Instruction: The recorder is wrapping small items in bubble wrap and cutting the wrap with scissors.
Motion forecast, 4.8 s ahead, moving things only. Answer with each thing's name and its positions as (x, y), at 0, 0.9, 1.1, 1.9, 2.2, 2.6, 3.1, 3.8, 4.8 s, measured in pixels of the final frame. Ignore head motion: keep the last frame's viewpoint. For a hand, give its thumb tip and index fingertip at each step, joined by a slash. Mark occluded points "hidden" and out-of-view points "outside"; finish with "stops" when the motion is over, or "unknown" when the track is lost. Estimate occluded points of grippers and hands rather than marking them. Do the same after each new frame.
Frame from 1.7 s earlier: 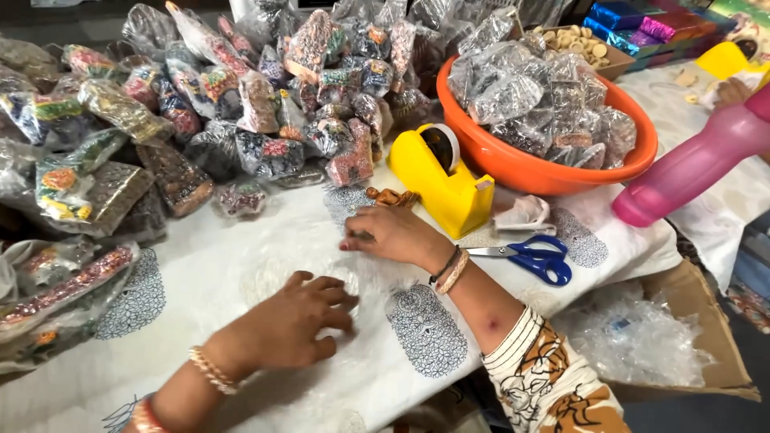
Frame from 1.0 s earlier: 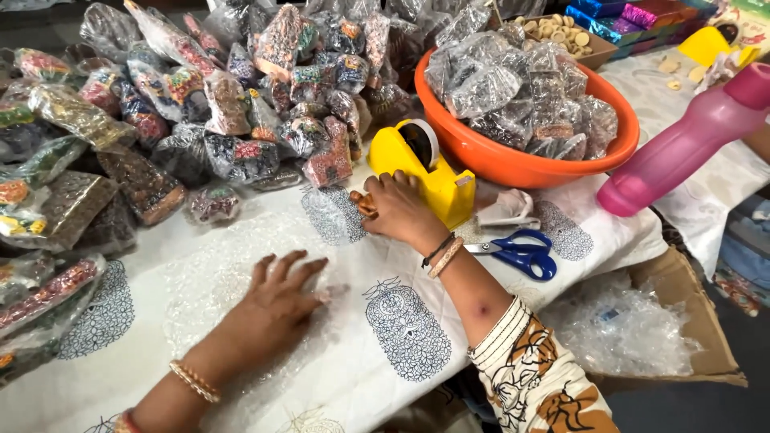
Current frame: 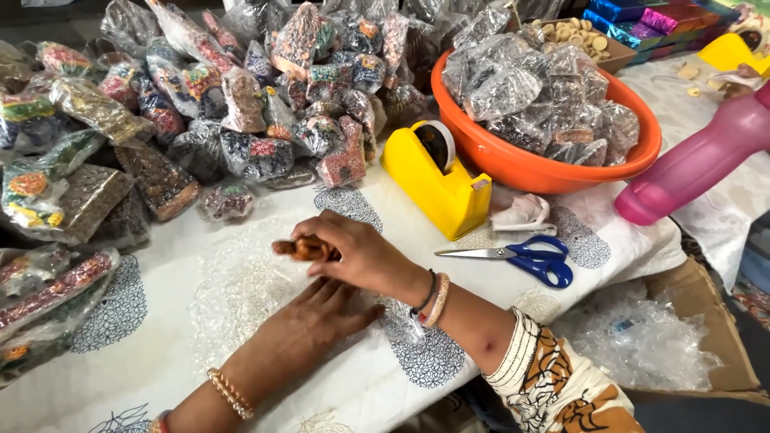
small copper figurine with red back: (307, 249) (336, 260) (329, 260) (308, 271) (315, 279) (331, 266) (317, 257) hidden (308, 258)
clear bubble wrap sheet: (259, 295) (307, 309) stops
small white cloth: (522, 215) (522, 215) (522, 215) (522, 215) (522, 215) (512, 216) (411, 196) (284, 266) (366, 216)
left hand: (333, 330)/(381, 312) (314, 280)/(316, 247) (305, 277)/(311, 243) (275, 256)/(284, 247) (286, 261)/(295, 255) (305, 257)/(310, 250) (293, 237)/(295, 253) (278, 260)/(287, 242) (287, 242)/(292, 242)
right hand: (306, 282)/(295, 240) (358, 225)/(360, 207) (433, 181)/(440, 170) (419, 204)/(422, 195) (353, 240)/(354, 226) (521, 202)/(531, 204) (440, 210)/(432, 198) (324, 290)/(322, 281) (323, 261)/(312, 213)

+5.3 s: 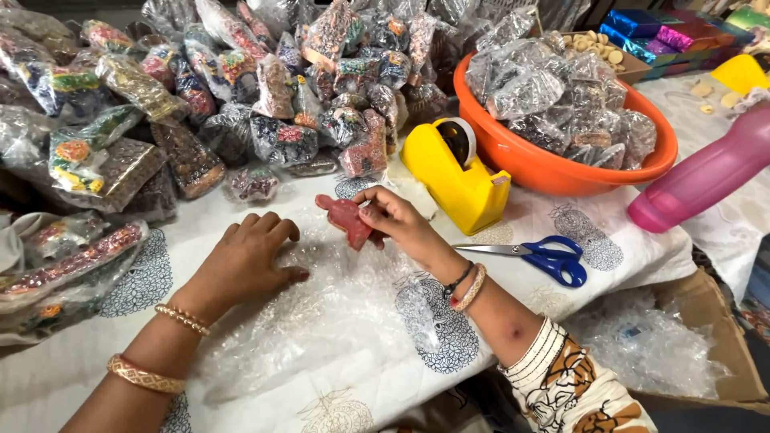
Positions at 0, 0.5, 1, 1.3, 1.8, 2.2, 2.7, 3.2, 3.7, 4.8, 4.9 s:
small copper figurine with red back: (346, 219) (325, 247) (322, 264) (323, 267) (323, 267) (323, 265) (325, 262) (325, 257) (321, 256) (327, 255) (327, 255)
clear bubble wrap sheet: (313, 307) (308, 311) (302, 310) (303, 310) (300, 308) (302, 307) (316, 306) (342, 292) (353, 298) (345, 282) (345, 283)
left hand: (307, 269)/(294, 238) (303, 280)/(285, 238) (269, 251)/(251, 223) (270, 250)/(242, 224) (262, 225)/(244, 198) (253, 220)/(263, 204) (293, 216)/(301, 196) (343, 293)/(373, 266) (350, 285)/(372, 258) (342, 295)/(347, 253) (342, 295)/(348, 253)
right hand: (362, 215)/(352, 208) (347, 242)/(339, 234) (343, 254)/(334, 249) (343, 258)/(333, 251) (344, 274)/(334, 251) (347, 277)/(331, 250) (348, 271)/(340, 242) (361, 257)/(349, 233) (352, 259)/(344, 246) (339, 238)/(341, 220) (339, 239)/(339, 221)

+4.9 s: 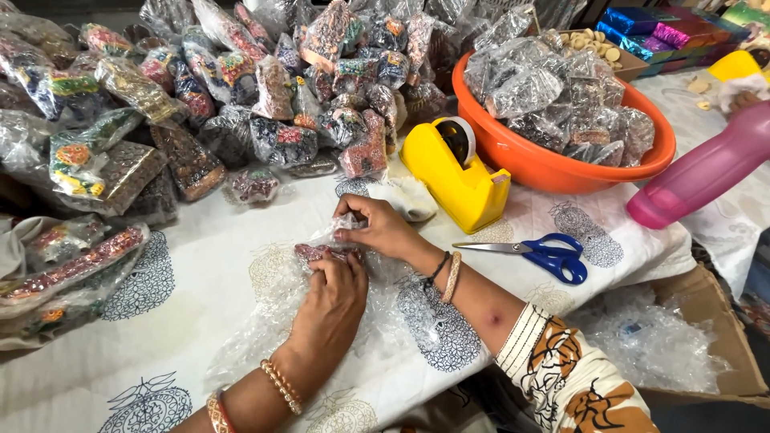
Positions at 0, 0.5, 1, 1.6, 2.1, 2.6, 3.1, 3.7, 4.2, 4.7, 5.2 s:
small copper figurine with red back: (325, 255) (322, 257) (337, 274) (330, 281) (336, 280) (331, 274) (342, 249) (339, 265) (339, 267) (336, 271) (335, 278)
clear bubble wrap sheet: (343, 283) (334, 290) (333, 308) (328, 308) (331, 316) (320, 314) (355, 271) (364, 291) stops
left hand: (341, 295)/(346, 252) (340, 294)/(338, 270) (337, 267)/(321, 252) (328, 291)/(331, 281) (318, 291)/(337, 276) (269, 300)/(306, 277) (307, 264)/(309, 250) (322, 266)/(319, 252) (329, 273)/(319, 248) (328, 275)/(326, 259) (327, 281)/(323, 257)
right hand: (336, 238)/(337, 221) (351, 262)/(336, 257) (361, 279)/(347, 268) (382, 290)/(384, 281) (345, 287)/(332, 262) (346, 287)/(331, 268) (345, 270)/(325, 251) (340, 255)/(331, 242) (342, 256)/(342, 246) (340, 266)/(333, 242) (345, 256)/(343, 246)

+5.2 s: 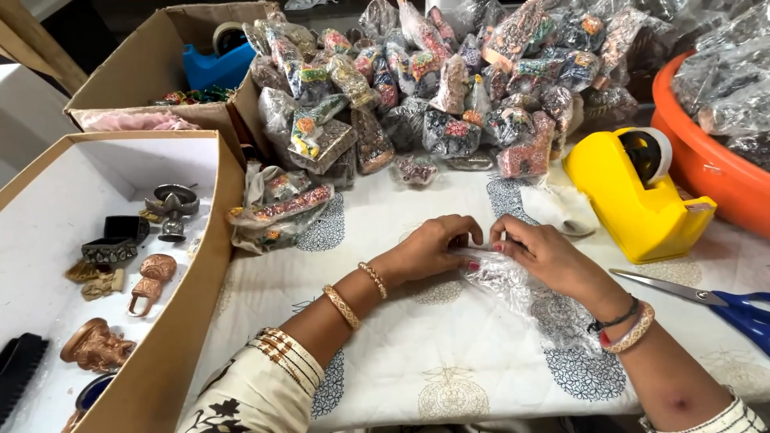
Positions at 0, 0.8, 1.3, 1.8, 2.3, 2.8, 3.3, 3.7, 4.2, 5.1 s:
small copper figurine with red back: (484, 266) (491, 268) (490, 260) (485, 260) (482, 263) (465, 256) (456, 241) (465, 246) (479, 262) (480, 264)
clear bubble wrap sheet: (515, 289) (518, 290) (514, 281) (509, 275) (506, 273) (492, 246) (490, 220) (486, 214) (494, 239) (482, 246)
left hand: (476, 267)/(477, 243) (476, 265)/(478, 245) (485, 270)/(483, 234) (479, 266)/(486, 236) (480, 270)/(478, 242) (472, 255)/(474, 236) (462, 235)/(465, 210) (469, 228)/(463, 207) (481, 247)/(466, 242) (476, 243)/(461, 235)
right hand: (498, 248)/(497, 239) (492, 260)/(493, 257) (501, 271)/(492, 240) (497, 266)/(489, 229) (491, 264)/(494, 230) (533, 222)/(538, 186) (547, 203)/(552, 184) (514, 239)/(509, 225) (501, 251)/(495, 240) (497, 245)/(494, 210)

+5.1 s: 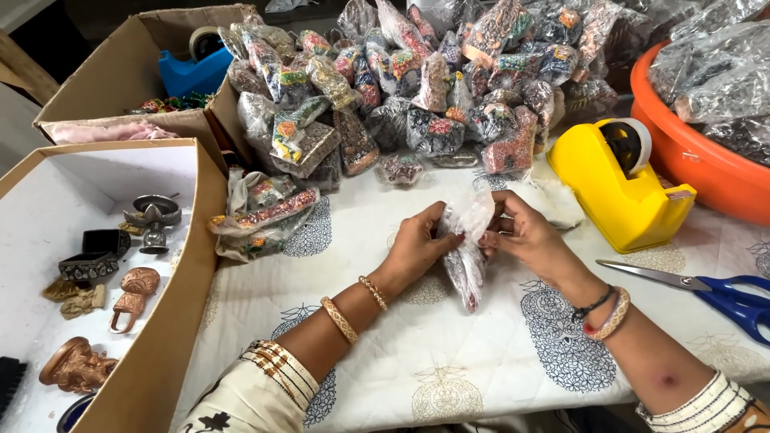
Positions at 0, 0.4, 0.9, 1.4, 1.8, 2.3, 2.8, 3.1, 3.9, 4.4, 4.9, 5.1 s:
small copper figurine with red back: (467, 259) (472, 267) (473, 273) (479, 270) (473, 267) (467, 267) (464, 267) (466, 263) (474, 223) (466, 225) stops
clear bubble wrap sheet: (468, 241) (473, 246) (473, 254) (484, 260) (478, 259) (470, 252) (465, 264) (466, 260) (479, 218) (474, 221) stops
left hand: (462, 238)/(447, 231) (465, 246)/(455, 230) (457, 248)/(460, 223) (467, 259)/(473, 239) (466, 243)/(459, 227) (462, 266)/(463, 232) (450, 253)/(456, 237) (444, 235)/(447, 229) (458, 244)/(456, 227) (467, 245)/(462, 224) (459, 240)/(459, 217) (463, 244)/(461, 218)
right hand: (483, 239)/(478, 204) (481, 237)/(473, 219) (479, 251)/(471, 215) (482, 248)/(482, 238) (477, 247)/(470, 227) (480, 247)/(471, 231) (478, 282)/(461, 247) (477, 293)/(451, 236) (475, 241)/(473, 212) (500, 205)/(503, 193) (493, 219)/(486, 195) (492, 217)/(488, 197)

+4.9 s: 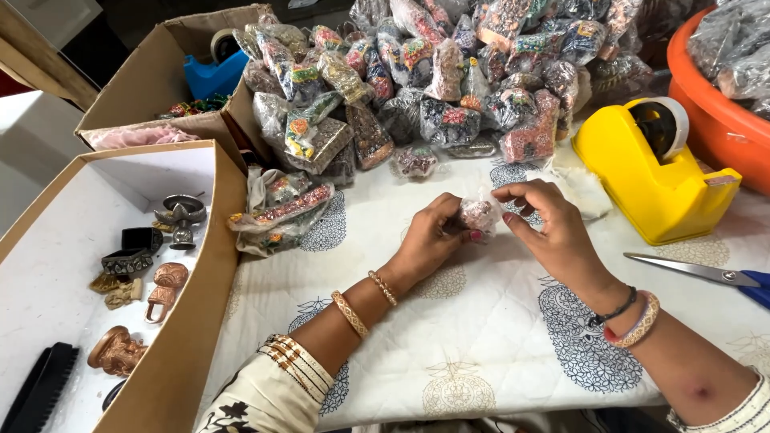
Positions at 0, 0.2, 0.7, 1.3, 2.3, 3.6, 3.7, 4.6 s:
small copper figurine with red back: (478, 218) (481, 222) (489, 219) (489, 222) (476, 236) (491, 230) stops
clear bubble wrap sheet: (480, 214) (484, 217) (489, 217) (489, 220) (476, 236) (491, 230) stops
left hand: (473, 238)/(473, 214) (477, 242)/(475, 215) (483, 239)/(469, 205) (485, 247)/(485, 223) (477, 222)/(481, 223) (486, 240)/(488, 197) (483, 238)/(488, 195) (475, 237)/(482, 214)
right hand: (507, 217)/(499, 192) (507, 214)/(501, 194) (489, 239)/(488, 203) (494, 236)/(491, 209) (485, 247)/(485, 200) (506, 216)/(496, 208) (506, 216)/(495, 208) (496, 227)/(498, 208)

